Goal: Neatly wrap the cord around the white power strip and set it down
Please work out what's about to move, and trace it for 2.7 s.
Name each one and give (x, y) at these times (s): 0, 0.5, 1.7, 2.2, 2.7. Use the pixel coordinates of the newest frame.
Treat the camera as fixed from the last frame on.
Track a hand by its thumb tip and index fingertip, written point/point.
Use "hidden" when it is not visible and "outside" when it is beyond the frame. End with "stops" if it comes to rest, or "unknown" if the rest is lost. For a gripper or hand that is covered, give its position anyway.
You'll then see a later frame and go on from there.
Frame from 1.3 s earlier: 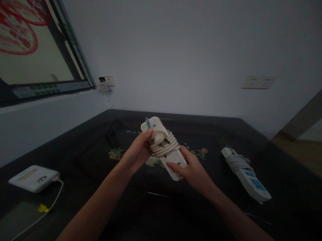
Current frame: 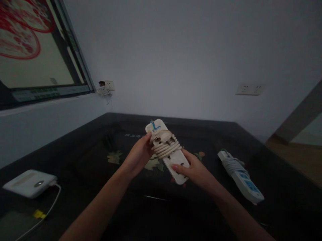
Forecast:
white power strip with wrapped cream cord: (168, 150) (177, 156) (217, 173) (220, 173) (220, 171)
left hand: (153, 131)/(162, 132) (164, 139)/(167, 141) (207, 149)/(207, 149) (211, 148)/(211, 147) (213, 148)/(212, 146)
right hand: (171, 165)/(172, 156) (183, 185)/(187, 159) (229, 202)/(222, 179) (231, 198)/(224, 180) (232, 198)/(224, 179)

